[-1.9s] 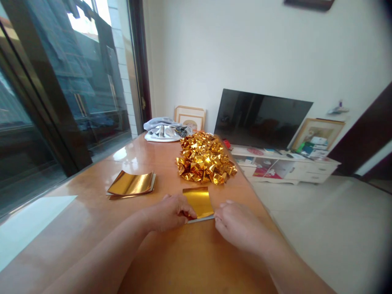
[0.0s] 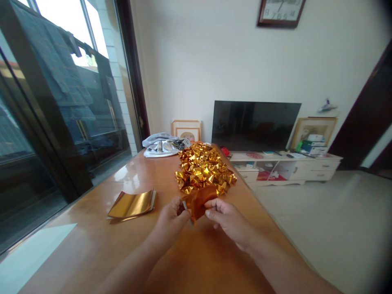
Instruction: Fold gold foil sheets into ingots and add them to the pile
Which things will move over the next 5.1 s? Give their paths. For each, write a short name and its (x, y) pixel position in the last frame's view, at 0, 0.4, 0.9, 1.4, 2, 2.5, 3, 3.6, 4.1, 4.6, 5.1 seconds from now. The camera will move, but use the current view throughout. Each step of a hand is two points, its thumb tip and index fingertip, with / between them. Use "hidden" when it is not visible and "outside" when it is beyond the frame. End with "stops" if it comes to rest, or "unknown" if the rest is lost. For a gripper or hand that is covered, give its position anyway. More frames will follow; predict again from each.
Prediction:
gold foil sheet with white back: (198, 203) (204, 208) (200, 213) (200, 219) stops
left hand: (194, 210)/(194, 208) (193, 220)/(197, 222) (198, 229)/(198, 232) (191, 236)/(196, 238) (193, 228)/(193, 231) (191, 224)/(189, 229) (191, 224)/(190, 227) (191, 227)/(190, 228) (191, 227)/(192, 224) (193, 229)/(205, 232) (199, 234)/(202, 238)
right hand: (207, 212)/(205, 209) (216, 202)/(212, 197) (208, 234)/(209, 227) (215, 234)/(212, 236) (212, 225)/(211, 226) (212, 223)/(213, 226) (212, 223)/(214, 227) (214, 227)/(213, 228) stops

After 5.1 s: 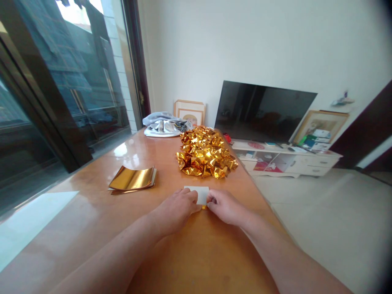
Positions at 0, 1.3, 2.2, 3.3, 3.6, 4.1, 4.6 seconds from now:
gold foil sheet with white back: (200, 197) (196, 199) (191, 202) (189, 203) (190, 202) (193, 199) (194, 199)
left hand: (197, 210)/(199, 214) (191, 217)/(195, 215) (177, 213)/(185, 214) (182, 209)/(189, 212) (181, 205)/(187, 211) (186, 204)/(187, 206) (183, 206)/(186, 206)
right hand: (211, 206)/(208, 205) (201, 231)/(212, 203) (181, 227)/(192, 206) (163, 256)/(177, 212) (168, 258)/(182, 211) (180, 234)/(191, 207) (189, 229)/(200, 209)

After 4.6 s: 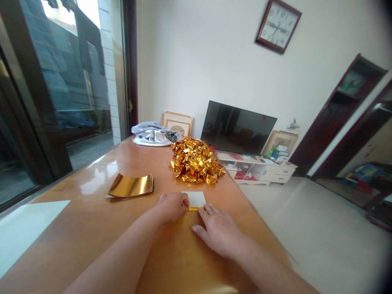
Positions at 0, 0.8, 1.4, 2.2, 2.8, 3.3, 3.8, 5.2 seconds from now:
gold foil sheet with white back: (195, 201) (195, 201) (194, 202) (198, 201) (200, 195) (199, 201) (197, 211) (195, 216)
left hand: (184, 208)/(187, 209) (180, 208)/(186, 209) (182, 210)/(186, 210) (183, 208)/(188, 207) (187, 188)/(187, 194) (191, 197)/(194, 195) (190, 198)/(189, 191) (191, 207)/(192, 215)
right hand: (194, 226)/(200, 210) (206, 222)/(206, 213) (198, 198)/(200, 196) (199, 195)/(200, 194) (203, 194)/(202, 189) (207, 191)/(205, 193) (209, 206)/(211, 204) (207, 213)/(208, 215)

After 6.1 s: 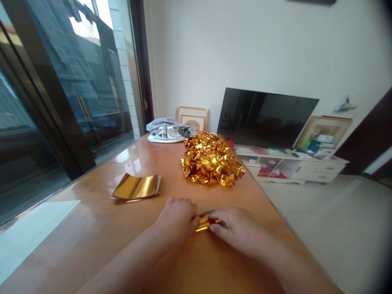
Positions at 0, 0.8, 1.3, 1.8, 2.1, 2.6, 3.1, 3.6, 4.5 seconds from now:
left hand: (197, 217)/(192, 223) (185, 218)/(186, 223) (193, 220)/(186, 222) (187, 221)/(190, 224) (193, 221)/(196, 230) (203, 239)/(210, 229) (207, 257)/(207, 232) (205, 251)/(207, 236) (204, 239)/(207, 233)

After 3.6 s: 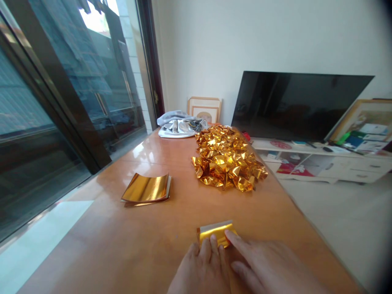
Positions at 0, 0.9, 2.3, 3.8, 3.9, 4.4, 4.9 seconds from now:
gold foil sheet with white back: (217, 234) (217, 231) (223, 233) (222, 240) (221, 240) stops
left hand: (220, 269)/(222, 249) (220, 260)/(223, 249) outside/(231, 254) (207, 260)/(218, 265) (205, 252)/(218, 265) (201, 245)/(214, 259) (202, 245)/(213, 261)
right hand: (241, 263)/(228, 244) (240, 265)/(227, 239) (242, 266)/(231, 241) (235, 268)/(232, 263) (234, 268)/(230, 263) (234, 268)/(221, 261) (227, 271)/(212, 256)

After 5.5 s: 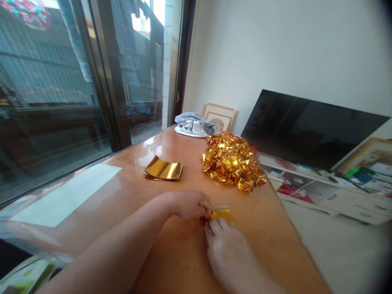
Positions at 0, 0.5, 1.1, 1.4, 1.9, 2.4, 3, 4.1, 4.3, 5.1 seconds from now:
gold foil sheet with white back: (217, 215) (219, 215) (217, 216) (217, 216) (211, 214) (210, 214) (209, 215) (215, 213) (217, 213) (217, 217)
left hand: (202, 213)/(208, 227) (202, 213)/(211, 225) (202, 214)/(208, 227) (202, 214)/(209, 225) (203, 200)/(207, 202) (202, 206)/(201, 208) (204, 207)/(202, 210) (202, 207)/(204, 208) (202, 207)/(203, 207) (209, 211)/(207, 210)
right hand: (214, 240)/(204, 229) (208, 242)/(198, 227) (238, 233)/(233, 239) (230, 220)/(227, 224) (222, 222)/(217, 223) (222, 222)/(216, 222) (222, 220)/(217, 222) (227, 221)/(221, 221) (232, 215)/(228, 212) (230, 215)/(227, 213)

